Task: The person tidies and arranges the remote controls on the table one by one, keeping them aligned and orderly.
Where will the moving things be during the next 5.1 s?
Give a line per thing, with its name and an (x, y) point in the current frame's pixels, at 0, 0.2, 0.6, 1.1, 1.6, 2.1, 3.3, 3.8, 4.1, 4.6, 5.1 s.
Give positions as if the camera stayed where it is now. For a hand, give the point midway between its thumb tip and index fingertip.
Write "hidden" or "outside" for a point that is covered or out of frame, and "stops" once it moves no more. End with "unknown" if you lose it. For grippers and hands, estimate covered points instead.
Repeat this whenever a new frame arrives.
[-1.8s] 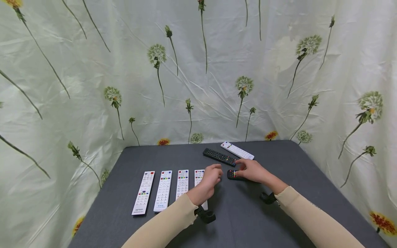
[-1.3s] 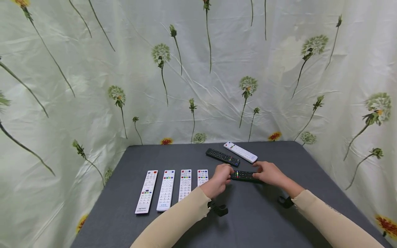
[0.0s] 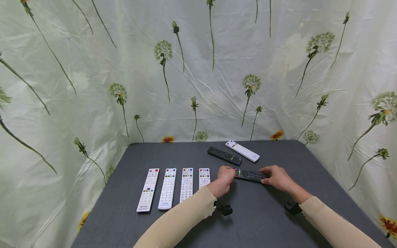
short rounded black remote: (251, 176) (251, 175) (252, 174) (249, 173) (241, 170) (229, 175) (222, 181) (221, 185) stops
left hand: (234, 175) (234, 174) (234, 172) (229, 170) (222, 163) (214, 164) (221, 184) (218, 187) (219, 186) (220, 186) (211, 170)
right hand: (260, 178) (261, 178) (261, 178) (258, 176) (251, 174) (235, 180) (225, 187) (225, 193) (225, 193) (224, 192) (229, 181)

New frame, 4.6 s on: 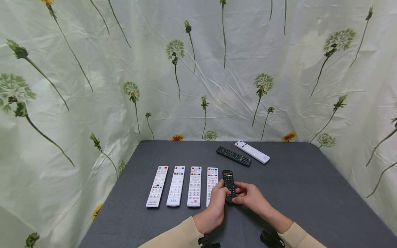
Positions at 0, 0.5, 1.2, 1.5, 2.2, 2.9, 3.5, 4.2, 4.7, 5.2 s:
long black remote: (234, 156) (234, 156) (234, 156) (234, 156) (234, 156) (239, 155) (244, 151) (250, 151) (249, 155) (247, 162)
left hand: (228, 186) (219, 169) (213, 146) (214, 145) (215, 148) (219, 150) (225, 153) (235, 161) (240, 164) (240, 173)
right hand: (232, 193) (238, 182) (250, 163) (250, 163) (250, 165) (252, 160) (256, 150) (256, 148) (254, 153) (251, 161)

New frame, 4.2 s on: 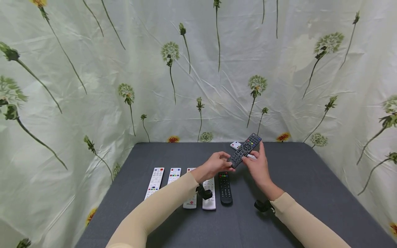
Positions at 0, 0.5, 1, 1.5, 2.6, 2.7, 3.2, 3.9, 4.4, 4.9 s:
long black remote: (244, 151) (244, 155) (242, 162) (241, 171) (241, 184) (241, 186) stops
left hand: (231, 162) (235, 165) (236, 173) (237, 183) (242, 186) (241, 186) (241, 186) (243, 187) (241, 187) (238, 179)
right hand: (251, 149) (248, 154) (246, 162) (243, 173) (242, 185) (242, 185) (242, 187) (243, 188) (243, 188) (243, 183)

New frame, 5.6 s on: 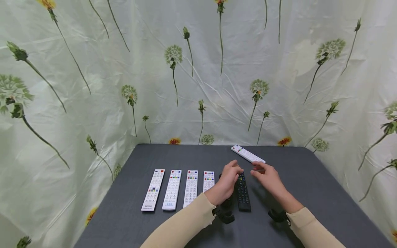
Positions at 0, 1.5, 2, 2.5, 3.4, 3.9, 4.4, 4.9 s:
white remote: (248, 155) (248, 155) (248, 155) (250, 154) (252, 151) (258, 159) (261, 174) (263, 185)
left hand: (240, 165) (251, 159) (254, 159) (256, 161) (253, 161) (257, 171) (259, 187) (263, 197)
right hand: (251, 168) (260, 157) (260, 163) (259, 160) (258, 161) (262, 169) (266, 182) (267, 194)

